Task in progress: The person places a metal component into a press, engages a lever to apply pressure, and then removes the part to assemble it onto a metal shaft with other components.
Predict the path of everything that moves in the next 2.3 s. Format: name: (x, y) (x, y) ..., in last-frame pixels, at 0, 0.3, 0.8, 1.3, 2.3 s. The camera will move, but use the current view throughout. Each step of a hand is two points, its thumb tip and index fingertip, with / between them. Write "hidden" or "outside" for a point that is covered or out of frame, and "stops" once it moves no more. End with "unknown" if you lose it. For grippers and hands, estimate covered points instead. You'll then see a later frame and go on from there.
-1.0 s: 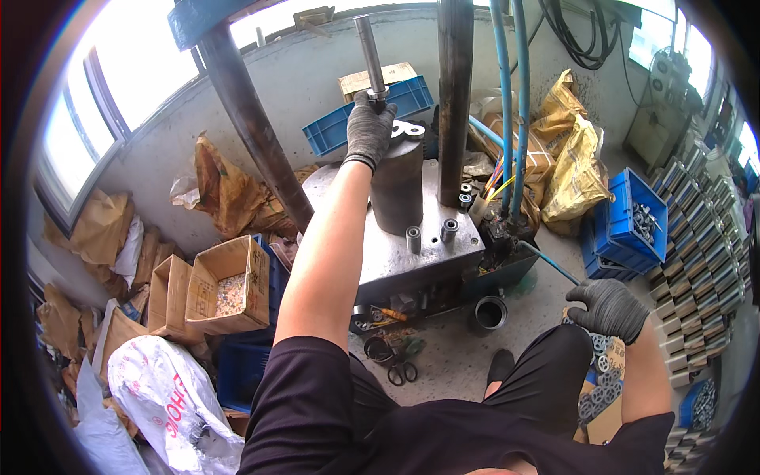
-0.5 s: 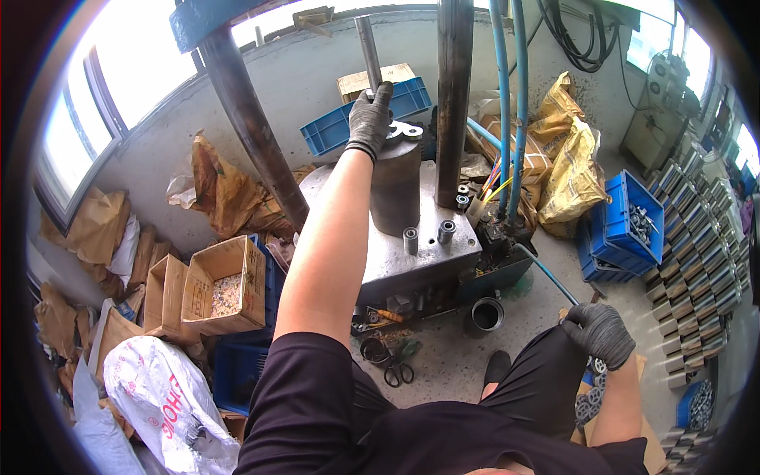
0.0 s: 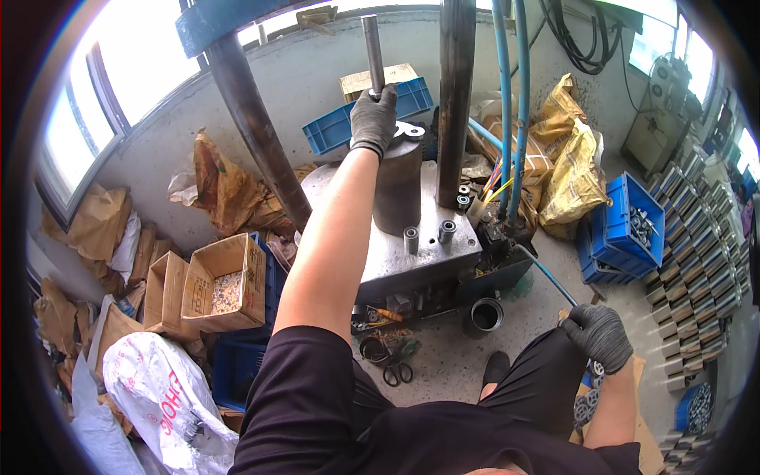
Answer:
blue press lever: (550, 277) (550, 278) (549, 277) (549, 276) (558, 242)
left hand: (394, 88)/(385, 100) (405, 97)/(372, 81) (397, 99)/(365, 68) (389, 99)/(364, 67) (393, 105)/(382, 93)
right hand: (568, 326)/(573, 323) (569, 325)/(575, 323) (570, 326)/(575, 322) (569, 326)/(575, 322) (597, 214)/(592, 201)

